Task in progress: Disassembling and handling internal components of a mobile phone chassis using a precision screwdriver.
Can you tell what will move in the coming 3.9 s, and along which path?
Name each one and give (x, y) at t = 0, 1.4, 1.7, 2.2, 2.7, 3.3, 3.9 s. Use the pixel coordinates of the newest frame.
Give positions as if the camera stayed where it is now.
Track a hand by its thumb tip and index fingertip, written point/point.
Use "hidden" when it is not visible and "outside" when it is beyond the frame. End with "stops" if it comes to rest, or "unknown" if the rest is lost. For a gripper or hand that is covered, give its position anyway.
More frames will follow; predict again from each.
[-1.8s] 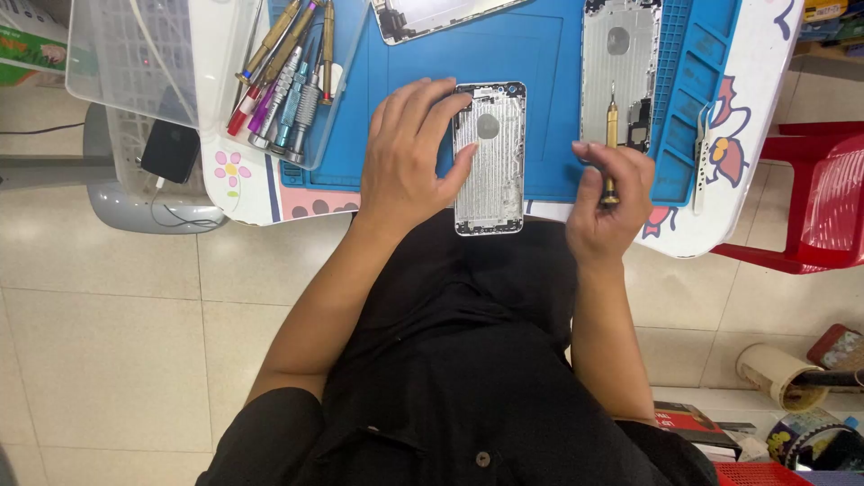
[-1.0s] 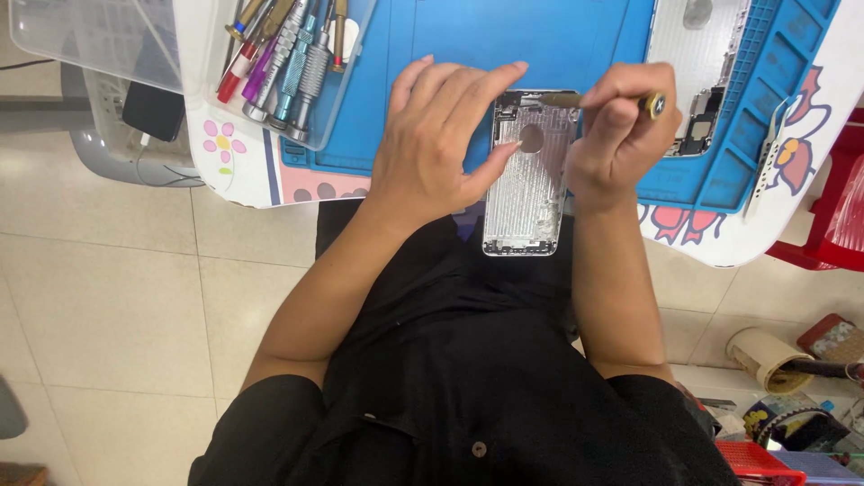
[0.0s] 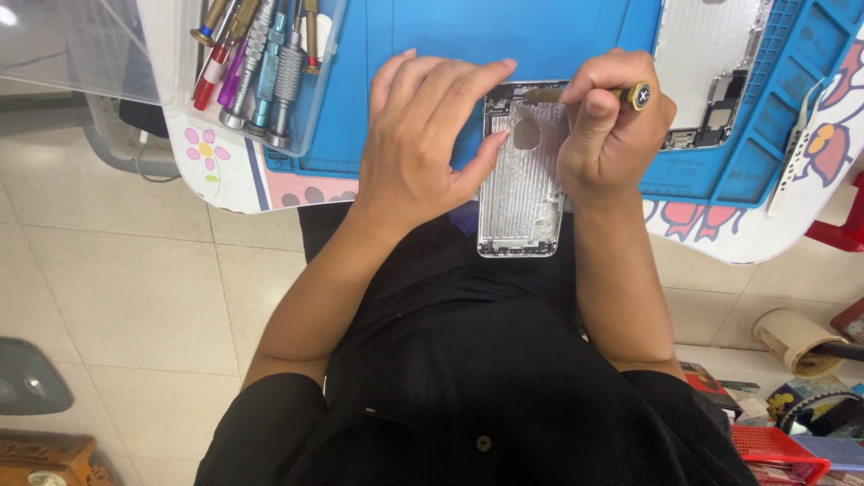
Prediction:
gold precision screwdriver: (578, 96) (560, 85) (554, 90) (557, 95) (556, 102) (571, 96) (584, 97)
right hand: (598, 103)/(579, 89) (507, 83)/(557, 61) (504, 88)/(548, 76) (502, 100)/(549, 87) (504, 94)/(559, 80) (539, 83)/(568, 59) (552, 90)/(611, 59)

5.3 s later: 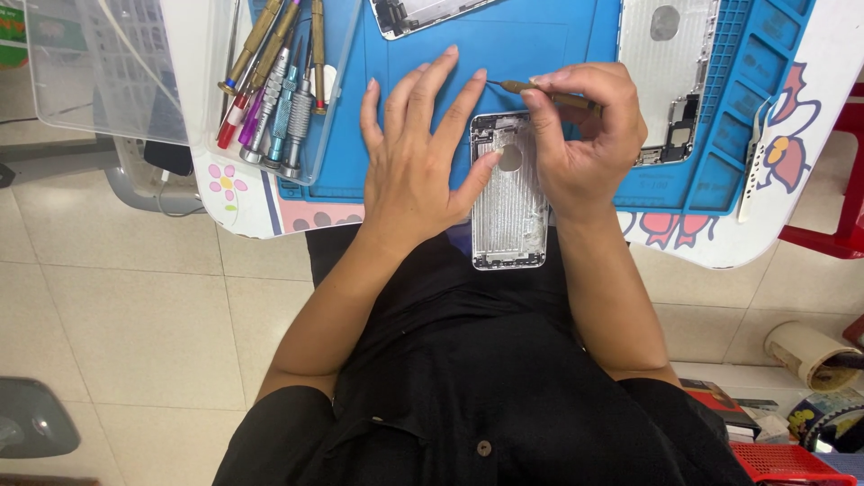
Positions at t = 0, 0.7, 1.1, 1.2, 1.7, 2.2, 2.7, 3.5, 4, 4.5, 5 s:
gold precision screwdriver: (556, 97) (553, 96) (559, 98) (563, 96) (571, 111) (547, 119) (544, 119) (522, 131) stops
left hand: (499, 158)/(480, 75) (495, 155)/(481, 76) (495, 152)/(481, 79) (493, 152)/(477, 76) (448, 141)/(471, 80) (468, 142)/(470, 104) (474, 143)/(469, 95) (472, 144)/(468, 93) stops
right hand: (529, 87)/(562, 75) (528, 84)/(554, 88) (537, 83)/(568, 83) (548, 84)/(583, 81) (576, 108)/(611, 81) (545, 119)/(565, 97) (540, 117)/(557, 97) (492, 129)/(526, 117) (477, 118)/(518, 108) (484, 112)/(519, 103) (488, 117)/(523, 106)

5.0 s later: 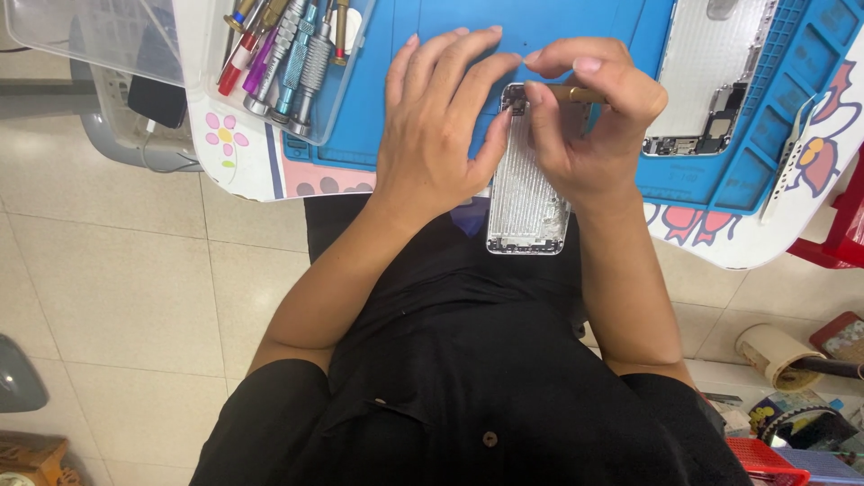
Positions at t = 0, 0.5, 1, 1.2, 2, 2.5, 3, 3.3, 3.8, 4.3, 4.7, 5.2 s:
gold precision screwdriver: (576, 93) (581, 95) (583, 95) (584, 94) (592, 92) (588, 93) (573, 93) (575, 93) (581, 92) (599, 89) (627, 56) (619, 51)
right hand: (532, 82)/(588, 67) (538, 84)/(594, 73) (537, 84)/(600, 69) (536, 86)/(597, 69) (557, 75)/(623, 59) (556, 78)/(614, 65) (539, 80)/(574, 58) (541, 80)/(582, 61) (541, 77)/(597, 62) (571, 76)/(648, 60) (615, 47)/(676, 30) (597, 41)/(657, 22)

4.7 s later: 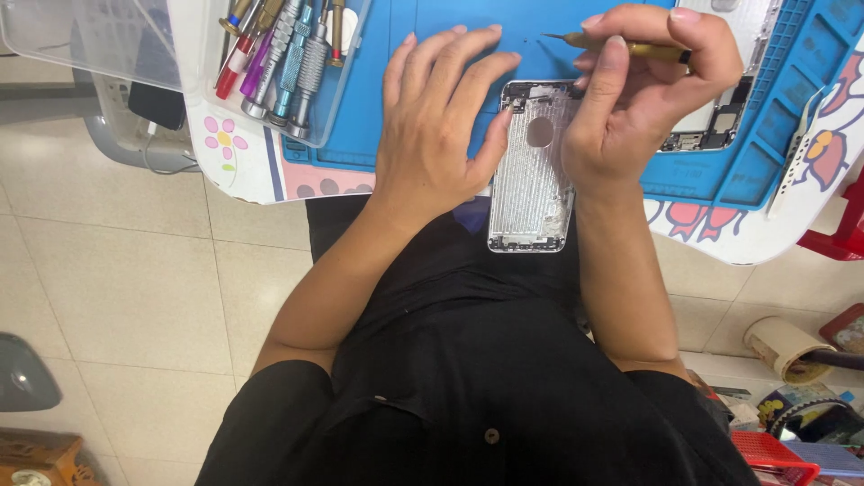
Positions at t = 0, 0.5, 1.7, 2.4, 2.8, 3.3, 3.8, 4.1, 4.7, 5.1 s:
gold precision screwdriver: (624, 47) (616, 43) (632, 49) (595, 98) (586, 100) (561, 107) stops
left hand: (505, 116)/(508, 59) (512, 114)/(510, 37) (523, 121)/(515, 34) (523, 130)/(514, 54) (521, 127)/(512, 61) (520, 124)/(509, 74) stops
right hand: (613, 38)/(674, 20) (594, 32)/(654, 12) (616, 37)/(680, 20) (593, 86)/(619, 52) (586, 85)/(609, 62) (525, 90)/(568, 86) (543, 83)/(574, 83) (548, 91)/(572, 83) (539, 92)/(572, 92) (534, 98)/(580, 89)

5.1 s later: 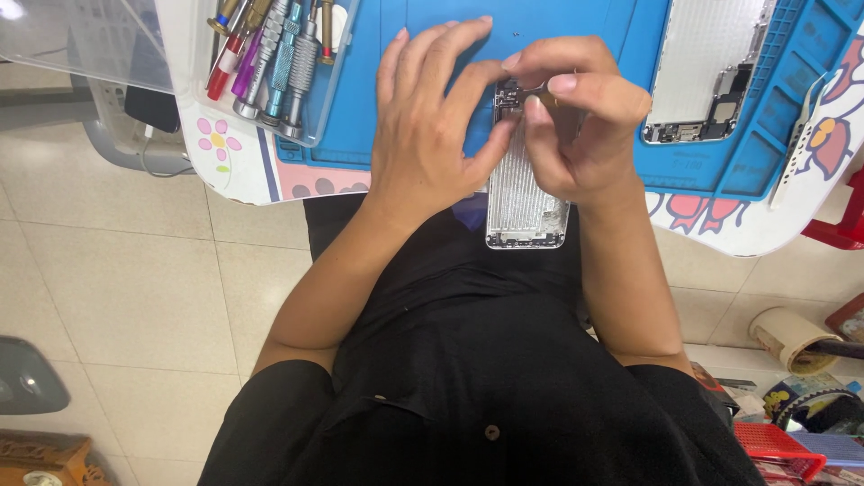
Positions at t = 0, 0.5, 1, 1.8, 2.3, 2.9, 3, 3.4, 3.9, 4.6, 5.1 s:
gold precision screwdriver: (553, 97) (558, 98) (562, 97) (596, 77) (612, 48) (607, 37) (609, 37) (608, 32) (626, 28) (626, 27) (655, 37)
left hand: (509, 121)/(500, 67) (509, 124)/(500, 68) (510, 123)/(501, 72) (510, 123)/(500, 75) (511, 123)/(501, 69) (511, 123)/(501, 63) (515, 123)/(504, 49) (526, 120)/(520, 27) (529, 120)/(511, 28) (521, 117)/(510, 29) (502, 101)/(508, 29)
right hand: (526, 91)/(569, 82) (533, 92)/(578, 79) (530, 89)/(581, 77) (550, 79)/(635, 33) (601, 46)/(666, 22) (599, 33)/(654, 9) (600, 33)/(654, 10) (597, 30)/(652, 6) (619, 26)/(671, 9) (621, 24)/(672, 8) (646, 36)/(720, 10)

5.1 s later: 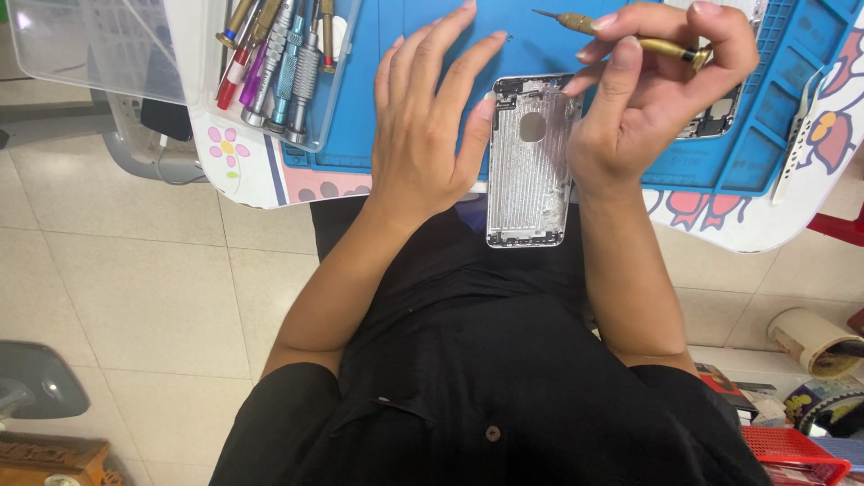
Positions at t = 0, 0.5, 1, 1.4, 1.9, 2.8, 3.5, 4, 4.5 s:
gold precision screwdriver: (630, 39) (631, 69) (611, 72) (584, 89) (543, 96) (537, 112) (541, 107) (543, 113) (551, 107)
left hand: (490, 105)/(491, 36) (479, 105)/(493, 57) (475, 107)/(493, 64) (477, 108)/(492, 66) (483, 114)/(485, 61) (469, 106)/(469, 84) (472, 109)/(473, 90) stops
right hand: (623, 38)/(689, 12) (613, 94)/(627, 55) (606, 78)/(596, 66) (544, 79)/(550, 69) (504, 103)/(527, 97) (501, 109)/(517, 90) (491, 106)/(518, 88) (499, 107)/(519, 90) (500, 102)/(519, 91)

